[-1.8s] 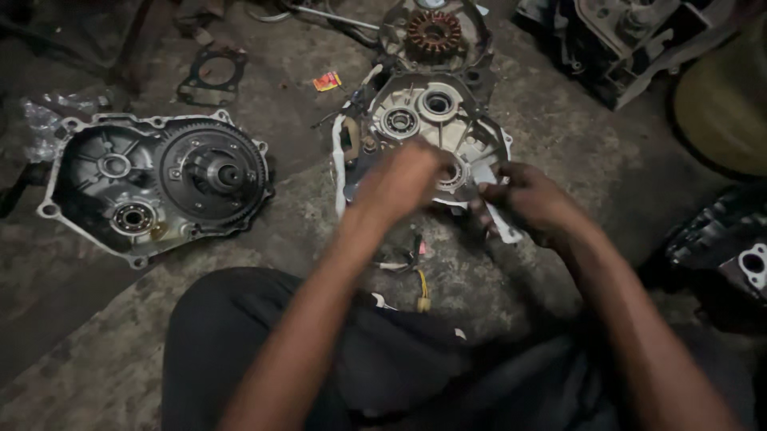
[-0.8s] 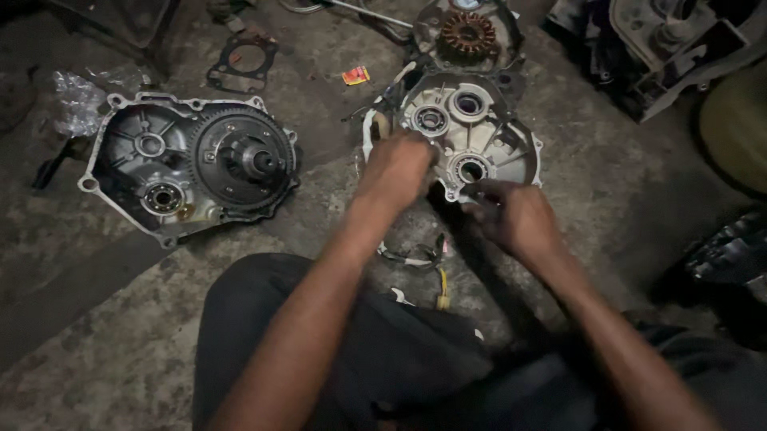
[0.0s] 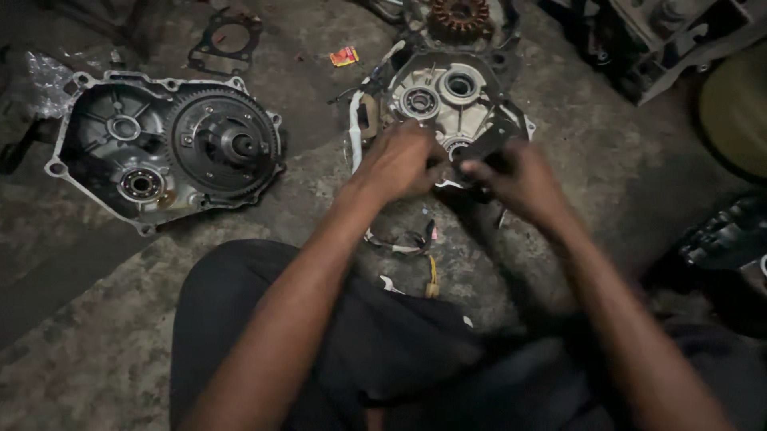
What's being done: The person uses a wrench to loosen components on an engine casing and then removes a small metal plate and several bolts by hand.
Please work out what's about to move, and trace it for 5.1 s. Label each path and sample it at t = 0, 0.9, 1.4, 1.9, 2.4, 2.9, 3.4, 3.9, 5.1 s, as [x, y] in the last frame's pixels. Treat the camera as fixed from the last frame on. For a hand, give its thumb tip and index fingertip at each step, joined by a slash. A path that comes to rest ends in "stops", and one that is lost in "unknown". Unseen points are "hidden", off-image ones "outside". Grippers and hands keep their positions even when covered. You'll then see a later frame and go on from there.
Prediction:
flat dark metal blade with a hole: [482, 148] [446, 145] [445, 138] [448, 145] [448, 143] [450, 140] [449, 144] [448, 151] [432, 133]
left hand: [437, 170]/[441, 161] [441, 167]/[433, 156] [440, 159]/[442, 142] [438, 162]/[436, 143] [441, 157]/[440, 141] [441, 159]/[439, 143] [443, 164]/[436, 154] [443, 166]/[434, 153] [440, 150]/[424, 144]
right hand: [469, 165]/[477, 155] [455, 176]/[458, 166] [452, 173]/[453, 157] [455, 173]/[454, 161] [454, 170]/[459, 156] [455, 171]/[454, 154] [455, 173]/[455, 156] [457, 173]/[456, 161] [455, 173]/[456, 165]

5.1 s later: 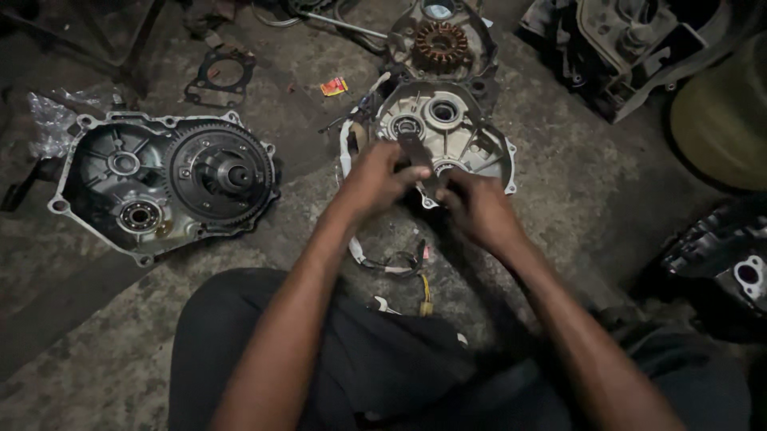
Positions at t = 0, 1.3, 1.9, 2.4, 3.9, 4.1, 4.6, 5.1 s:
flat dark metal blade with a hole: [419, 162] [437, 163] [428, 157] [436, 157] [437, 162] [438, 165] stops
left hand: [427, 177]/[413, 172] [438, 178]/[426, 162] [429, 178]/[418, 171] [424, 189]/[421, 177] [424, 193]/[424, 178] [422, 194]/[428, 178] [428, 199]/[427, 183] [432, 201]/[432, 182]
right hand: [442, 198]/[444, 191] [435, 195]/[437, 179] [431, 193]/[435, 184] [433, 191]/[432, 180] [439, 196]/[441, 188] stops

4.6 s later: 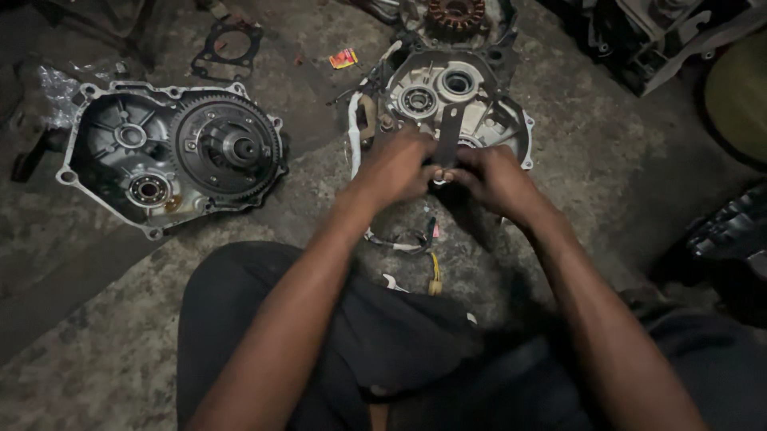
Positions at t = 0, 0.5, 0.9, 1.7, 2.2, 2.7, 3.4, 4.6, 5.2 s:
flat dark metal blade with a hole: [448, 136] [454, 137] [452, 135] [457, 140] [458, 144] [461, 146] [468, 153] [446, 133] [439, 135]
left hand: [436, 171]/[436, 155] [440, 174]/[441, 155] [436, 172]/[442, 159] [446, 175]/[437, 159] [450, 180]/[442, 164] [452, 180]/[450, 162] [467, 182]/[452, 166] [432, 170]/[434, 149] [426, 166]/[421, 148]
right hand: [455, 175]/[455, 166] [459, 176]/[455, 164] [456, 175]/[455, 165] [459, 173]/[453, 159] [467, 176]/[461, 163] [468, 179]/[462, 162] [482, 180]/[476, 164] [445, 172]/[445, 154] [441, 170]/[444, 158]

